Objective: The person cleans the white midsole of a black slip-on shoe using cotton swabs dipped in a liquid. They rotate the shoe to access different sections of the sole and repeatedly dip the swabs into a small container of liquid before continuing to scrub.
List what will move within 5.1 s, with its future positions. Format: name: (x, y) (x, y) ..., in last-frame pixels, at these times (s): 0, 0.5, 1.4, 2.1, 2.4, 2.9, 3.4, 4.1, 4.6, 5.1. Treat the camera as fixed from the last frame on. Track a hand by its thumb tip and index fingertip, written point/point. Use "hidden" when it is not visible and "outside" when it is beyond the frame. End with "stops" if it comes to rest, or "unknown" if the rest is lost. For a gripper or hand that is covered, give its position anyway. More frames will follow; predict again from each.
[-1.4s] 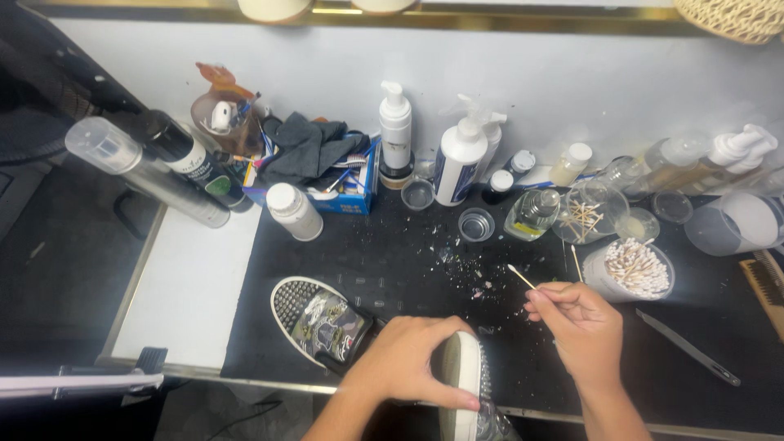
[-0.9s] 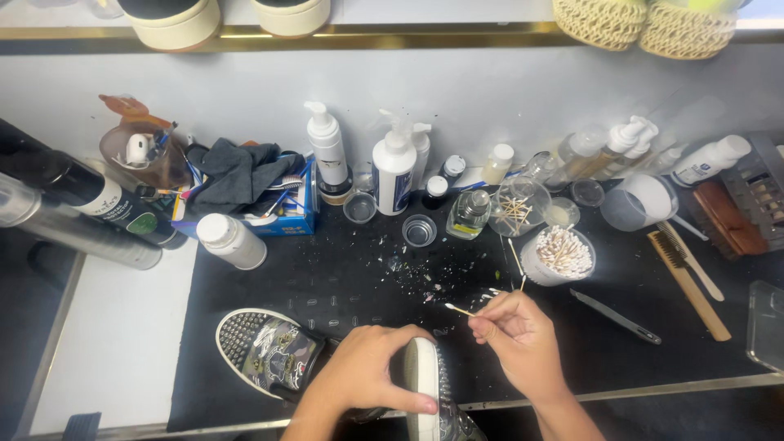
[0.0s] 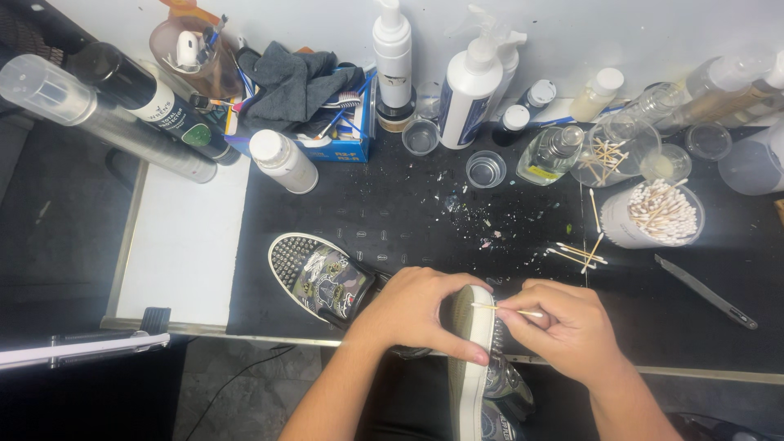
wooden cotton swab: (506, 310) (509, 309) (504, 314) (503, 310) (503, 317) (502, 325) (503, 326) (500, 332) stops
right hand: (503, 319)/(505, 307) (504, 317)/(506, 308) (499, 324)/(503, 315) (497, 322)/(503, 315) (498, 323)/(503, 320) (498, 326)/(503, 320) (500, 325)/(506, 321) (497, 330)/(507, 329) stops

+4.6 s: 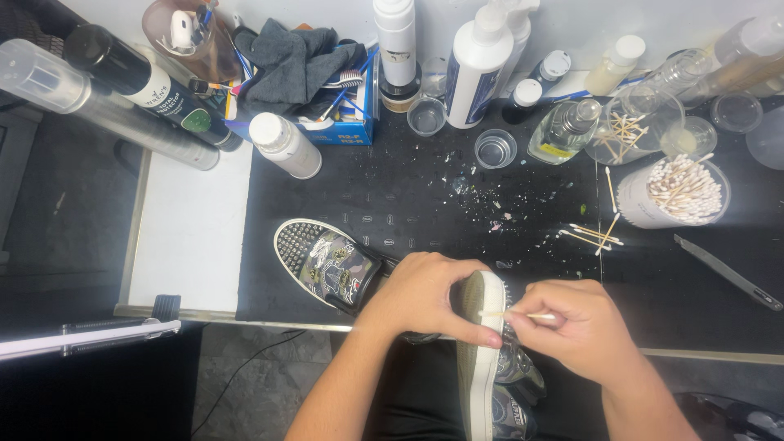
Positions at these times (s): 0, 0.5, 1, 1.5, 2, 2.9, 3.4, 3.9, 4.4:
wooden cotton swab: (516, 315) (512, 318) (513, 312) (516, 314) (515, 309) (516, 307) (515, 306) (531, 310) (517, 312)
left hand: (496, 348)/(488, 290) (495, 349)/(487, 289) (495, 347)/(489, 288) (495, 348)/(489, 289) (495, 349)/(490, 289) (495, 351)/(491, 286) (493, 350)/(495, 278) (490, 351)/(498, 277) (489, 350)/(501, 276)

